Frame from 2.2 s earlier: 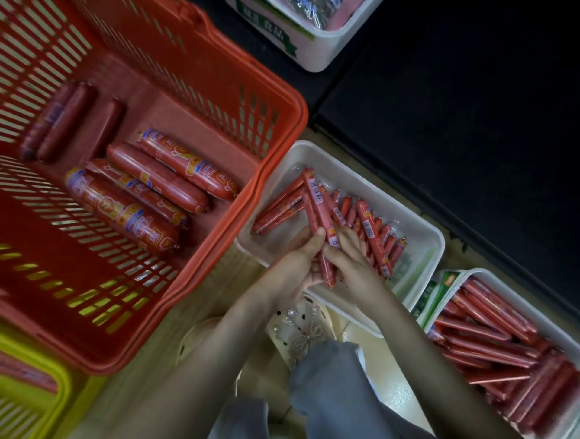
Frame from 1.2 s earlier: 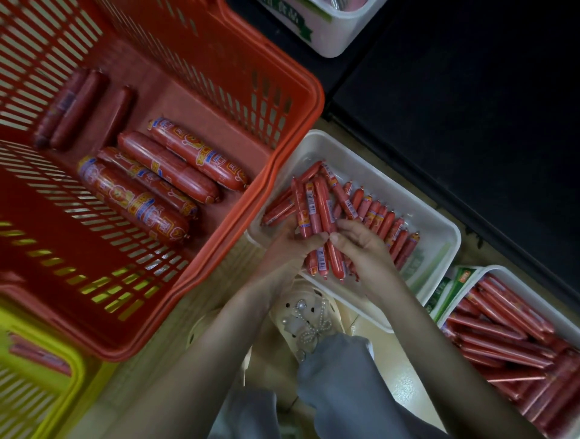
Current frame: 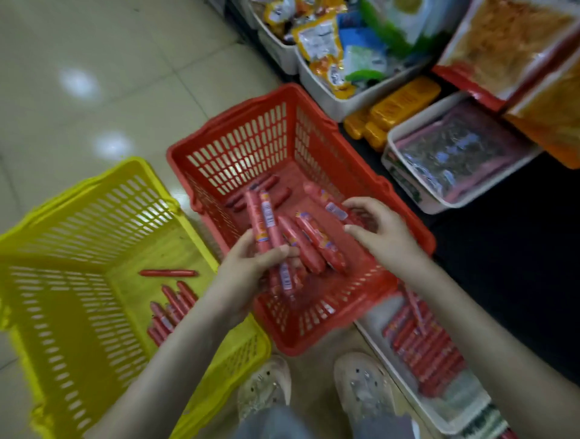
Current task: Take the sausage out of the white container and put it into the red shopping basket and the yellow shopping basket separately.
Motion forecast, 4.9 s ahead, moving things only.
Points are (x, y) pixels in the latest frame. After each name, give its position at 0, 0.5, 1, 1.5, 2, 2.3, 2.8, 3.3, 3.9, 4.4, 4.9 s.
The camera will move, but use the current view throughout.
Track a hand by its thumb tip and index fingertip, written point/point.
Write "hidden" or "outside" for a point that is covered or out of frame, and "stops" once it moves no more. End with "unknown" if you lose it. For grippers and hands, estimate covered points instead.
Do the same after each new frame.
pair of thin red sausages: (271, 243) (195, 247) (167, 317) (151, 336) stops
medium red sausage with label: (332, 206) (252, 200) (261, 196) stops
left hand: (280, 248)/(276, 233) (201, 246)/(200, 238) (170, 319)/(164, 311) (159, 283)/(139, 267) (418, 322)/(424, 294) (395, 349)/(395, 334) (381, 309)/(386, 278) (392, 307)/(401, 283) (382, 315)/(369, 298) (395, 324)/(393, 320) (395, 319)/(398, 311)
right hand: (337, 228)/(332, 207) (254, 203)/(240, 187) (133, 296)/(131, 266) (182, 256)/(179, 230) (435, 293)/(437, 274) (428, 341)/(445, 332) (413, 333)/(433, 309) (401, 332)/(429, 309) (394, 327)/(434, 320) (405, 325)/(416, 320) (399, 326)/(401, 316)

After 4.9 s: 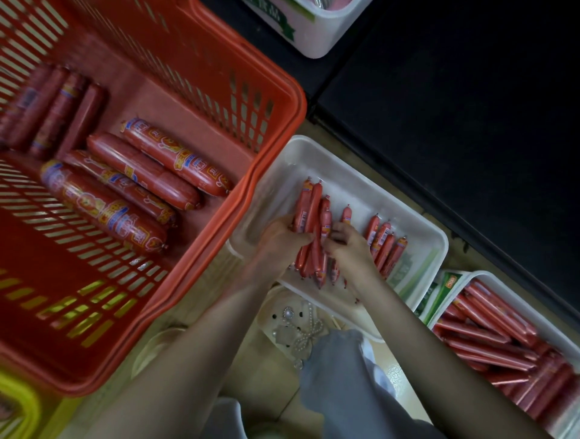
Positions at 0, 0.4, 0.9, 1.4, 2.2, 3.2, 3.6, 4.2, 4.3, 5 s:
small bunch of thin red sausages: (317, 231) (316, 221) (359, 211) outside outside hidden hidden hidden hidden hidden
large bunch of thin red sausages: (382, 252) (382, 252) (382, 252) (382, 252) (382, 252) (382, 252) (347, 240) (345, 240) (345, 241) (342, 246)
left hand: (312, 237)/(313, 225) (320, 229)/(320, 213) (354, 238)/(359, 208) outside outside (325, 242)/(331, 197) (337, 242)/(341, 207) (330, 246)/(305, 221) (331, 245)/(306, 225) (340, 247)/(339, 241)
right hand: (322, 241)/(323, 227) (326, 231)/(324, 218) (367, 227)/(349, 199) unknown

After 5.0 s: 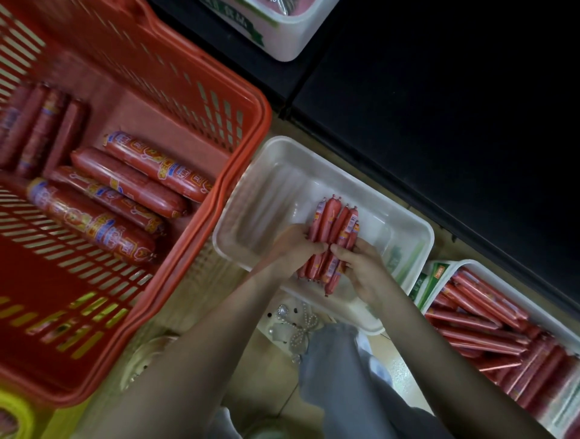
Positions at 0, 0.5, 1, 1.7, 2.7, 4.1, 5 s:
large bunch of thin red sausages: (330, 243) (328, 237) (350, 195) outside outside hidden hidden
thin red sausage: hidden hidden hidden hidden hidden (334, 226) outside
thin red sausage with orange label: hidden hidden hidden hidden hidden (343, 239) outside
left hand: (327, 245)/(326, 238) (332, 239)/(329, 230) (340, 224)/(334, 189) outside outside (340, 239)/(349, 219) outside
right hand: (330, 249)/(330, 238) (325, 246)/(320, 235) (344, 225)/(330, 182) outside outside (342, 231)/(330, 220) outside

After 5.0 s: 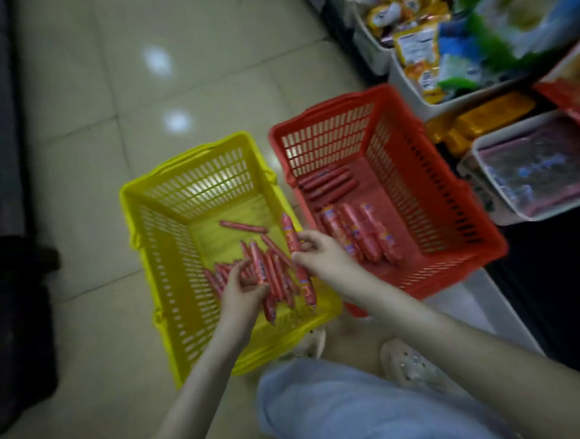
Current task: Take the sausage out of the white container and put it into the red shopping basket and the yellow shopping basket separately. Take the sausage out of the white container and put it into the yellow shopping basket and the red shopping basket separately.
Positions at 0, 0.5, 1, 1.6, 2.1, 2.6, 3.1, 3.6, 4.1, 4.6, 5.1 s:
pair of thin red sausages: hidden hidden hidden hidden hidden outside (579, 438) (541, 437) outside outside outside
left hand: (267, 288)/(256, 260) (270, 268)/(250, 240) outside outside (532, 438)/(572, 434) outside outside outside outside outside outside
right hand: (292, 256)/(287, 238) (302, 272)/(301, 243) outside outside outside outside outside outside outside outside outside

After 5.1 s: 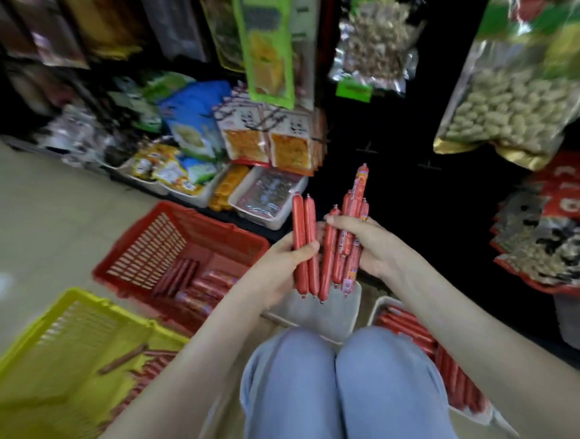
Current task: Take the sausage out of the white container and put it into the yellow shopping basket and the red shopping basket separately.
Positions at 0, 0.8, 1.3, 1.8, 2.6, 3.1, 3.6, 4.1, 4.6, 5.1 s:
pair of thin red sausages: (305, 244) outside outside (106, 401) hidden hidden hidden hidden hidden hidden
handful of thin red sausages: (345, 237) outside outside (76, 373) hidden hidden hidden hidden hidden hidden
thick red sausage: hidden hidden hidden hidden hidden hidden hidden (408, 321) (427, 275) (411, 237)
red sausage with barcode label: hidden hidden hidden hidden hidden hidden hidden hidden (414, 276) (390, 245)
left hand: (316, 252)/(322, 235) outside outside (120, 393)/(114, 388) (109, 353)/(94, 349) (274, 248)/(268, 230) (374, 312)/(377, 296) (373, 337)/(378, 312) (414, 293)/(410, 288) (410, 278)/(413, 267)
right hand: (320, 223)/(316, 223) outside (21, 369)/(18, 370) (127, 387)/(130, 374) (116, 343)/(117, 328) (316, 245)/(315, 227) (412, 333)/(414, 313) (407, 349)/(406, 329) (407, 280)/(403, 275) (404, 247)/(395, 242)

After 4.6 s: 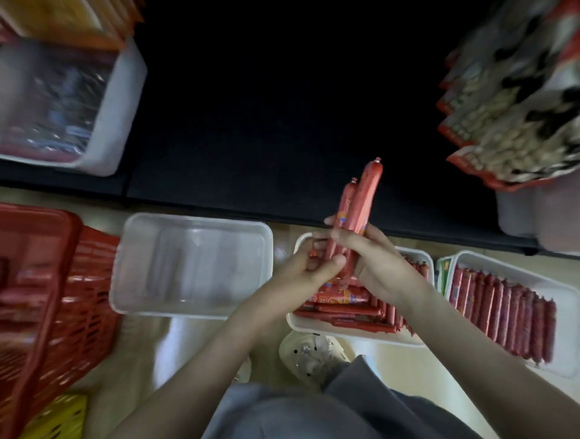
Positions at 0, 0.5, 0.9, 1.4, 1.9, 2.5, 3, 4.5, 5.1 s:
thick red sausage: (361, 217) (310, 264) hidden hidden outside outside outside hidden hidden
thin red sausage: hidden (372, 346) hidden hidden outside hidden hidden hidden hidden
red sausage with barcode label: (341, 222) (241, 292) hidden hidden outside hidden hidden hidden hidden
left hand: (343, 254)/(337, 241) (329, 395)/(334, 348) unknown
right hand: (331, 235)/(324, 222) (278, 360)/(250, 293) unknown

